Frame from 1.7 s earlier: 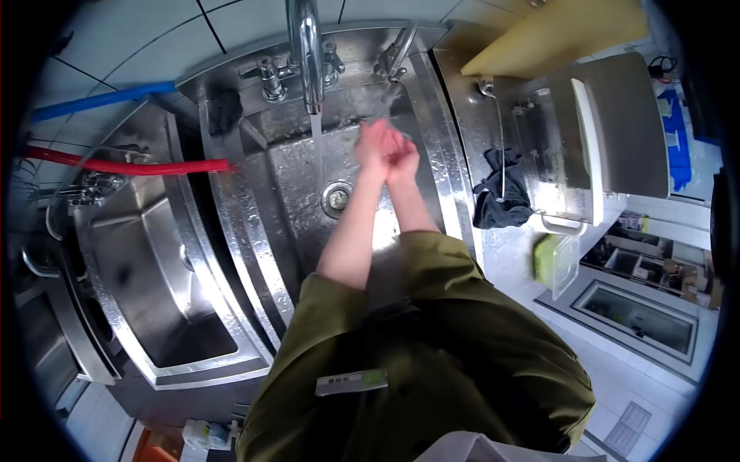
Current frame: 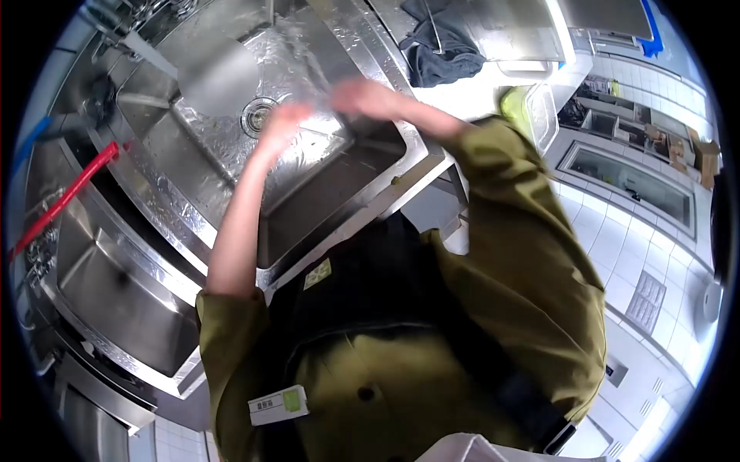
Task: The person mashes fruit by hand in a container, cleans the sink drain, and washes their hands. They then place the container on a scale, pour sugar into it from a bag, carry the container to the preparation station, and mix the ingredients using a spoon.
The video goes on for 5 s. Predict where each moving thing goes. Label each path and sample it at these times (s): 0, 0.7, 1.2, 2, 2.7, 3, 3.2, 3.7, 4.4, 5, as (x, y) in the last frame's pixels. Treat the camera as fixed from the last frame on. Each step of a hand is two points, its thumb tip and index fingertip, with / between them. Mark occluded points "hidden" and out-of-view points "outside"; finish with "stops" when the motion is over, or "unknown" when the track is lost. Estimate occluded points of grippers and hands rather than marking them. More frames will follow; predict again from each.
left hand: (296, 117)/(298, 108) (167, 75)/(188, 60) (169, 126)/(171, 115) (180, 119)/(195, 101) (260, 172)/(263, 168) (182, 66)/(189, 56) (215, 75)/(211, 61) (262, 170)/(250, 152) (521, 150)/(507, 142) (557, 139)/(538, 118)
right hand: (334, 95)/(332, 103) (244, 105)/(235, 101) (177, 103)/(170, 118) (208, 75)/(200, 80) (291, 139)/(291, 136) (167, 55)/(165, 59) outside (284, 133)/(287, 125) (544, 214)/(538, 206) (586, 75)/(584, 69)

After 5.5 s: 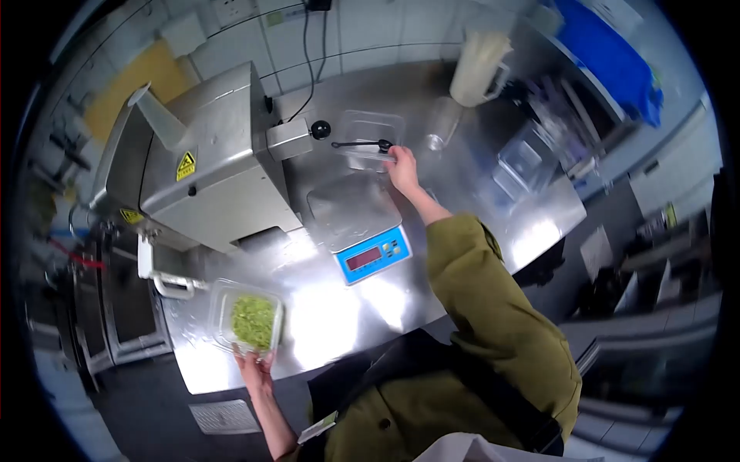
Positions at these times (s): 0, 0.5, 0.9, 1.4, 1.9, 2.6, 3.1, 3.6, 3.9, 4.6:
clear container of mashed green fruit: (247, 319) (262, 330) (264, 333) (261, 348) (266, 354) (268, 359) (271, 357) (273, 343) (271, 358) (276, 376)
empty clear square container: (370, 140) (366, 171) (354, 188) stops
black measuring spoon: (363, 144) (359, 172) (349, 201) (349, 201) (349, 201) (349, 201) (349, 201) (349, 201) (349, 201) (342, 205)
left hand: (256, 354)/(234, 342) (286, 361)/(260, 356) (281, 364)/(262, 358) (282, 380)/(262, 371) (286, 387)/(269, 376) (289, 392)/(274, 382) (287, 390)/(282, 382) (289, 377)/(286, 368) (289, 390)/(287, 381) (294, 406)/(292, 397)
right hand: (391, 159)/(395, 148) (405, 186)/(407, 175) (423, 240)/(417, 224) (417, 268)/(400, 251) (417, 264)/(397, 246) (417, 272)/(401, 247) (417, 272)/(401, 247) (434, 218)/(425, 210) (456, 175)/(460, 157) (352, 200)/(345, 197)

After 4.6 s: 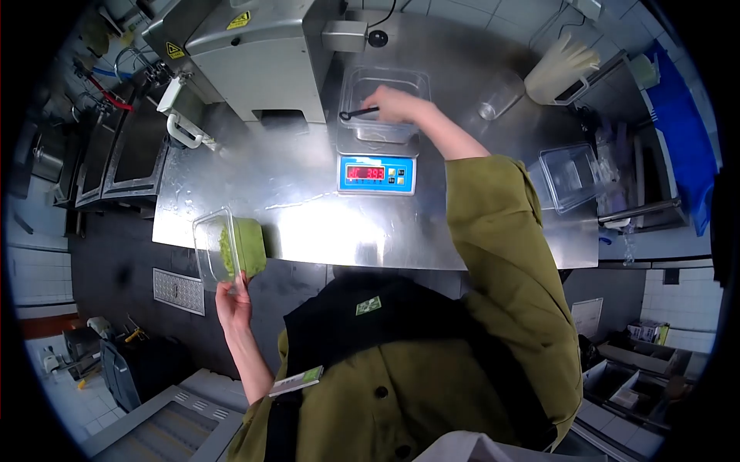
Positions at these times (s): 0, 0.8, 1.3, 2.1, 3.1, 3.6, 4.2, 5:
clear container of mashed green fruit: (229, 247) (215, 245) (215, 249) (220, 237) (381, 110) stops
empty clear square container: (385, 103) (385, 103) (385, 103) (386, 103) (461, 108) stops
black measuring spoon: (368, 111) (427, 208) (428, 207) (445, 132) (495, 153) (487, 112) (458, 116) (458, 116)
left hand: (229, 282)/(233, 273) (218, 281)/(221, 275) (218, 283)/(221, 275) (223, 274)/(216, 262) (368, 147)/(360, 146) (253, 235)/(257, 231) (407, 221)/(404, 195) (587, 221)/(589, 207)
right hand: (377, 108)/(373, 103) (414, 208)/(403, 183) (416, 208)/(402, 184) (429, 115)/(430, 128) (490, 140)/(489, 146) (483, 108)/(484, 115) (536, 322)/(535, 315) (649, 301)/(649, 299)

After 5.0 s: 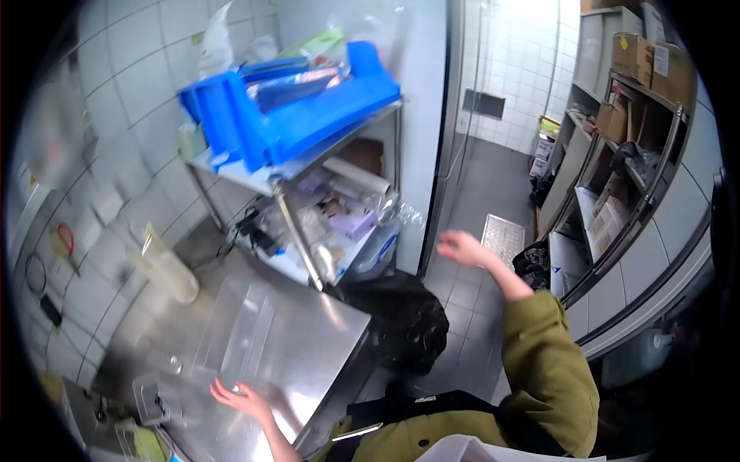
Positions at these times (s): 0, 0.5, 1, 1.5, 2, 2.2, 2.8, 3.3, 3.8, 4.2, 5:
clear plastic sugar bag with red label: (376, 35) (376, 35) (418, 44) (444, 131) (179, 367) (138, 371) (115, 393) (116, 409) (118, 409) (118, 409) (124, 413)

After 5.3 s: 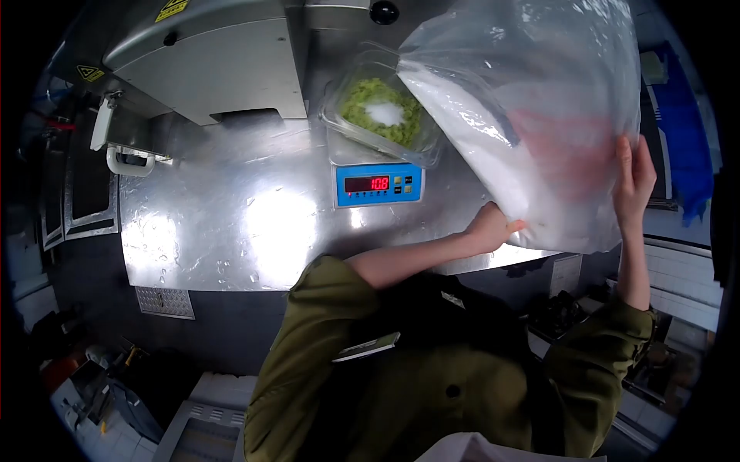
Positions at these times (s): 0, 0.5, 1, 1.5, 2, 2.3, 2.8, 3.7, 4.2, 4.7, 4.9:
clear plastic sugar bag with red label: (530, 127) (533, 134) (521, 126) (524, 116) (532, 126) (533, 122) (610, 243) (663, 333) (702, 252) (699, 215) (696, 206)
left hand: (522, 225)/(522, 210) (499, 230)/(497, 214) (550, 226)/(549, 207) (548, 219)/(548, 203) (503, 226)/(503, 211) (458, 216)/(448, 208) (525, 260)/(523, 250) (587, 299)/(583, 295) (569, 273)/(564, 273) (553, 317)/(550, 322) (555, 316)/(548, 317)
right hand: (623, 139)/(616, 141) (612, 167)/(604, 166) (607, 103)/(605, 99) (604, 103)/(604, 102) (607, 156)/(600, 160) (582, 179)/(573, 182) (602, 284)/(604, 275) (655, 346)/(654, 344) (713, 260)/(712, 259) (705, 211)/(704, 205) (704, 218)/(704, 215)

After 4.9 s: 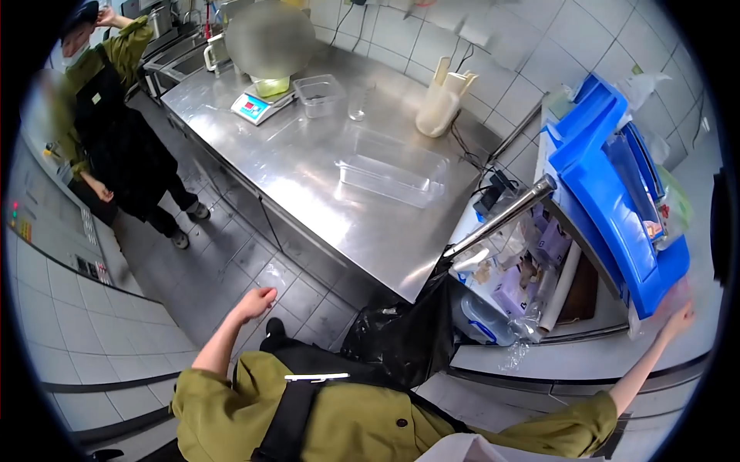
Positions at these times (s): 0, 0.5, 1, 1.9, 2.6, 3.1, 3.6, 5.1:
clear container of mashed green fruit: (271, 83) (271, 83) (271, 83) (265, 79) (165, 105) (154, 93) (128, 106) (91, 101)
left hand: (275, 291)/(274, 297) (237, 188)/(240, 193) (202, 129)/(208, 132) (150, 150)/(153, 152) (143, 103)/(149, 100) (138, 92)/(138, 94) (120, 101)/(118, 104) (88, 97)/(86, 101)
right hand: (690, 299)/(691, 303) (636, 367)/(643, 364) (376, 149)/(380, 143) (272, 70)/(272, 71) (172, 84)/(174, 83) (180, 76)/(178, 79) (168, 68)/(167, 69) (105, 71)/(107, 71)

